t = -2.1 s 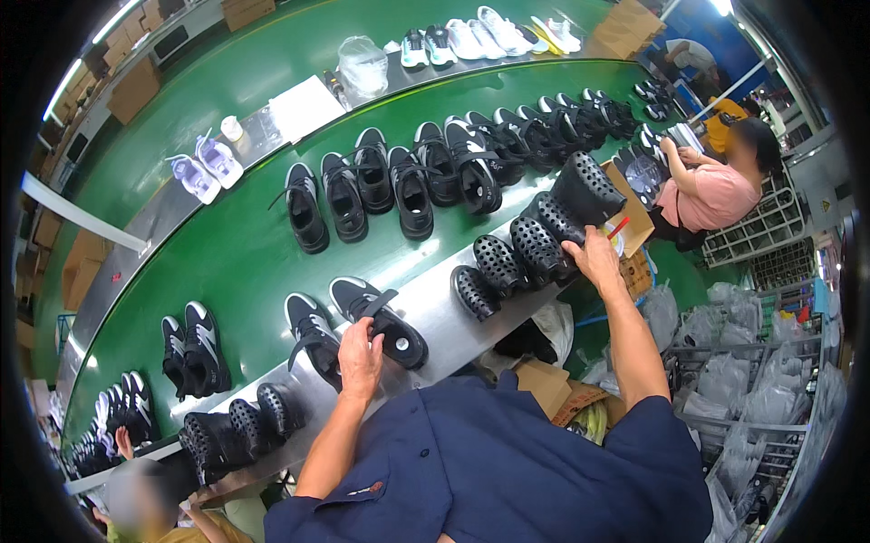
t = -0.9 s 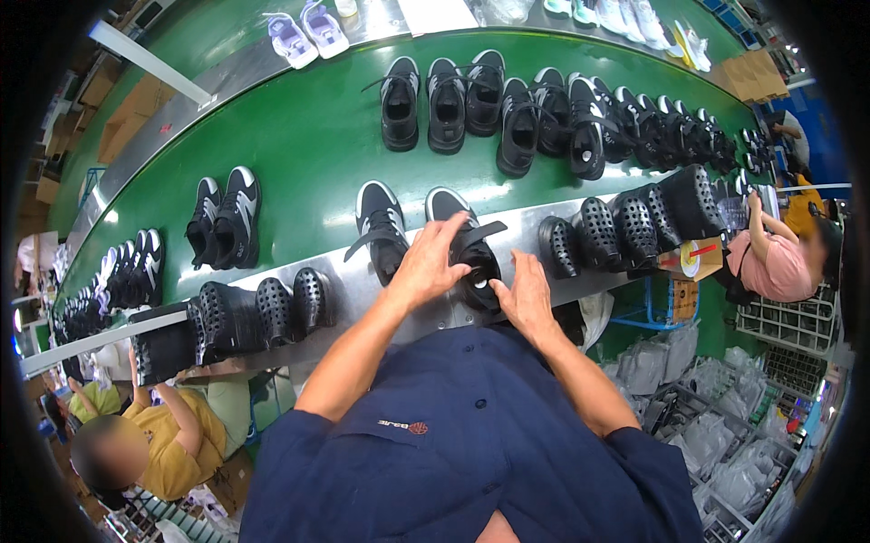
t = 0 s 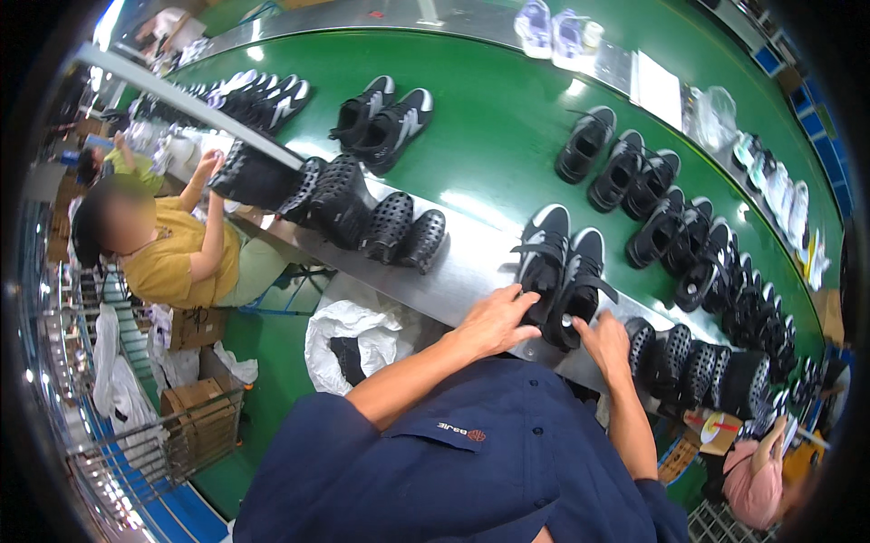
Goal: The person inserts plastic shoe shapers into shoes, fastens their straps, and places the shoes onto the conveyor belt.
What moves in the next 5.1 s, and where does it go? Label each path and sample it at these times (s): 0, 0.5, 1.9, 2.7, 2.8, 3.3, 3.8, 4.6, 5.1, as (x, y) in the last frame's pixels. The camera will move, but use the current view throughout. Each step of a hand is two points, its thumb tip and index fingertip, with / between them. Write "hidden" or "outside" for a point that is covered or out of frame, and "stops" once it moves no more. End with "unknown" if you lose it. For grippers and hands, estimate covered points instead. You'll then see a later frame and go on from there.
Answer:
black and grey strap sneaker: (578, 286) (584, 284) (584, 284) (584, 284) (584, 284) (584, 284) (584, 284) (562, 264) (503, 141)
black and grey strap sneaker: (541, 262) (530, 261) (547, 258) (537, 253) (535, 254) (527, 251) (523, 248) (527, 250) (466, 120)
black perforated plastic shoe shaper: (304, 190) (304, 192) (543, 319) hidden hidden hidden hidden hidden hidden
left hand: (532, 323)/(528, 300) (290, 218)/(274, 207) (534, 279)/(541, 271) (528, 284)/(542, 256) (530, 273)/(539, 248) (504, 261)/(509, 248) (514, 265)/(521, 257) (525, 325)/(537, 305) (485, 183)/(475, 168)
right hand: (578, 323)/(601, 322) (536, 317)/(540, 319) (559, 334)/(579, 334) (547, 291)/(568, 275) (542, 286)/(558, 284) (535, 282)/(549, 281) (524, 279)/(537, 279) (561, 291)/(570, 288) (631, 262)/(646, 257)

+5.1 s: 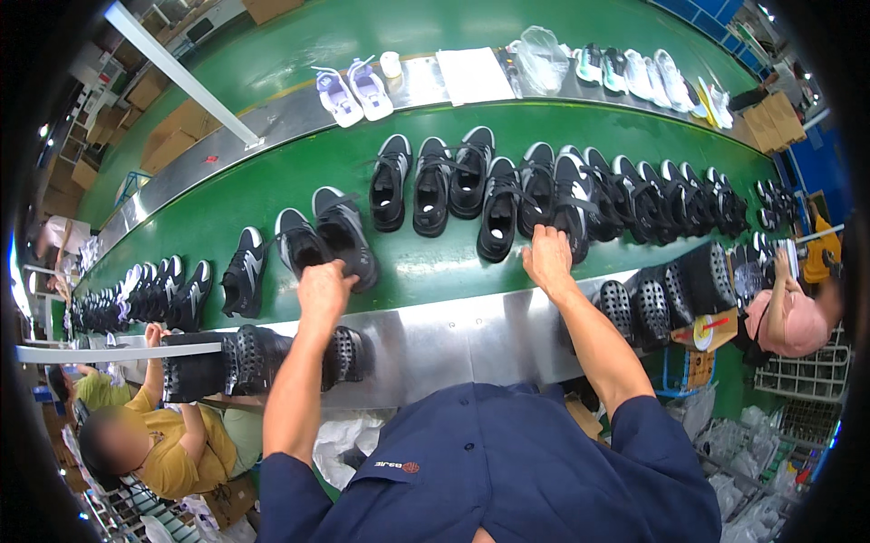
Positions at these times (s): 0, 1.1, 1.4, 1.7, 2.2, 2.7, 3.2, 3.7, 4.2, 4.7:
black and grey strap sneaker: (345, 236) (291, 247) stops
black and grey strap sneaker: (302, 247) (258, 261) stops
black and grey strap sneaker: (431, 186) (419, 236) (447, 292) (442, 300) (472, 321) (482, 334) (483, 331) (488, 307) (486, 315) (485, 305)
black and grey strap sneaker: (389, 183) (377, 244) (402, 310) (404, 323) stops
black perforated plastic shoe shaper: hidden hidden hidden (674, 289) (674, 289) (671, 289) (549, 357) (517, 336) hidden hidden
left hand: (355, 279)/(341, 272) (436, 277)/(421, 277) (461, 355)/(449, 341) (448, 327)/(443, 330) (451, 330)/(455, 321) (466, 353)/(479, 339) (481, 331)/(476, 326) (515, 336)/(515, 327) (495, 323)/(498, 304) (468, 329)/(458, 301)
right hand: (527, 250)/(538, 236) (462, 261)/(473, 241) (470, 338)/(474, 309) (454, 327)/(459, 314) (477, 329)/(484, 321) (676, 314)/(701, 311) (573, 383)/(593, 386) (505, 356)/(522, 352) (487, 337)/(512, 326) (499, 333)/(507, 327)

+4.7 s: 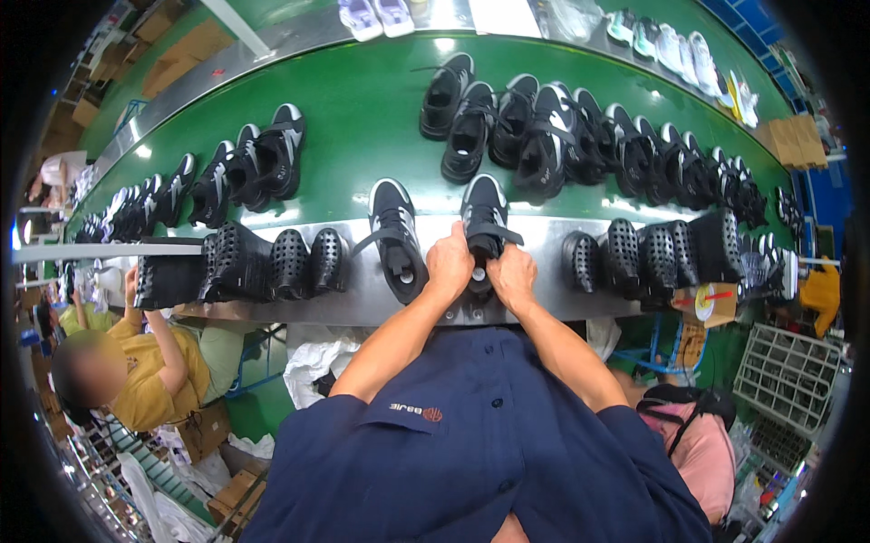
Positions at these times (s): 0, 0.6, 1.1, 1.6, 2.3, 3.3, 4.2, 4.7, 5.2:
black and grey strap sneaker: (484, 231) (471, 238) (462, 230) stops
black and grey strap sneaker: (397, 239) (415, 237) (401, 244) (405, 238) (411, 230) (407, 231) (416, 237) (412, 231) (405, 232)
black perforated plastic shoe shaper: hidden (211, 268) (216, 263) (400, 216) (423, 293) hidden hidden hidden hidden
left hand: (462, 253)/(456, 221) (447, 300)/(433, 282) (220, 287)/(204, 288) (386, 278)/(369, 248) (411, 237)/(416, 233) (419, 244)/(414, 237) (422, 263)/(415, 231) (401, 259)/(396, 254) (404, 265)/(395, 254)
right hand: (495, 262)/(503, 258) (481, 276)/(501, 261) (434, 297)/(444, 279) (392, 231)/(404, 218) (429, 314)/(459, 302) (433, 276)/(440, 263) (435, 258)/(446, 238) (425, 265)/(443, 265) (402, 273)/(416, 278)

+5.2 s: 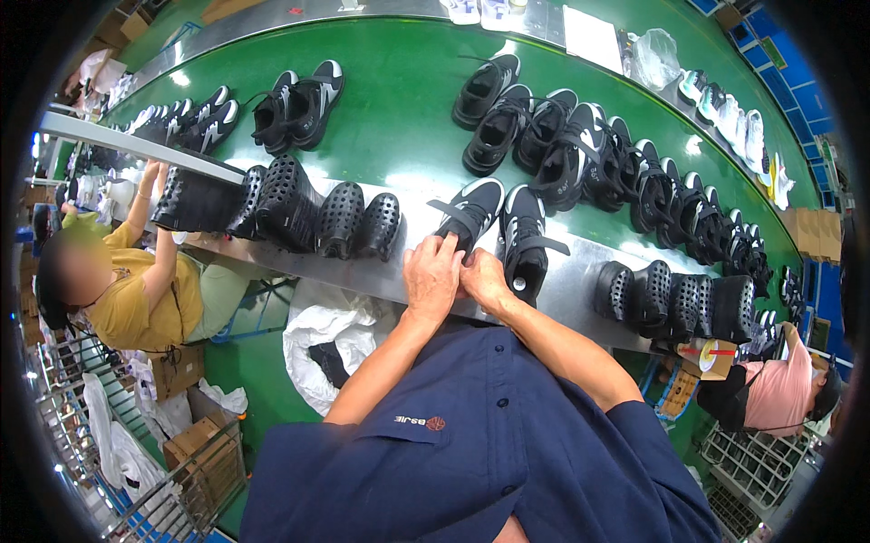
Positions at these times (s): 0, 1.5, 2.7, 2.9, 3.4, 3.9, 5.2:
black and grey strap sneaker: (525, 242) (525, 242) (525, 242) (517, 246) (503, 244) (494, 243) (496, 246)
black and grey strap sneaker: (468, 221) (442, 279) (439, 307) (430, 269) (423, 246) stops
left hand: (460, 254)/(454, 240) (395, 319)/(391, 271) (393, 315)/(409, 269) (402, 313)/(393, 286) (506, 280)/(484, 280) (488, 268)/(470, 275) (494, 273)/(492, 265)
right hand: (453, 261)/(463, 269) (490, 296)/(480, 268) (439, 292)/(452, 282) (524, 282)/(535, 285) (487, 282)/(479, 307) (487, 296)/(483, 308) (510, 283)/(521, 275)

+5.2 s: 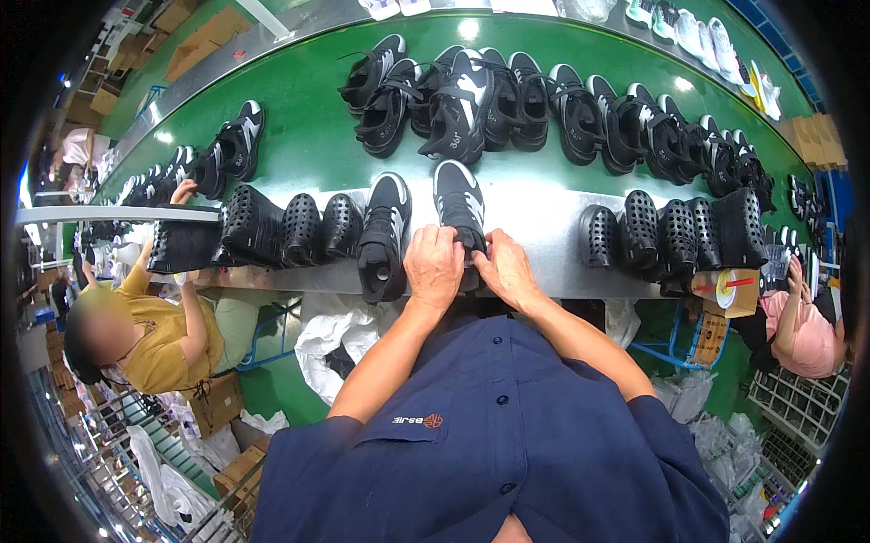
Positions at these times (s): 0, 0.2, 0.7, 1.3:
black and grey strap sneaker: (461, 220) (457, 226) (440, 227) (413, 154)
black and grey strap sneaker: (383, 236) (383, 236) (393, 232) (350, 171)
left hand: (456, 245)/(450, 238) (451, 260)/(448, 251) (420, 294)/(433, 272) (409, 239)/(391, 225)
right hand: (481, 253)/(493, 242) (480, 253)/(491, 248) (460, 258)/(471, 255) (500, 150)/(505, 123)

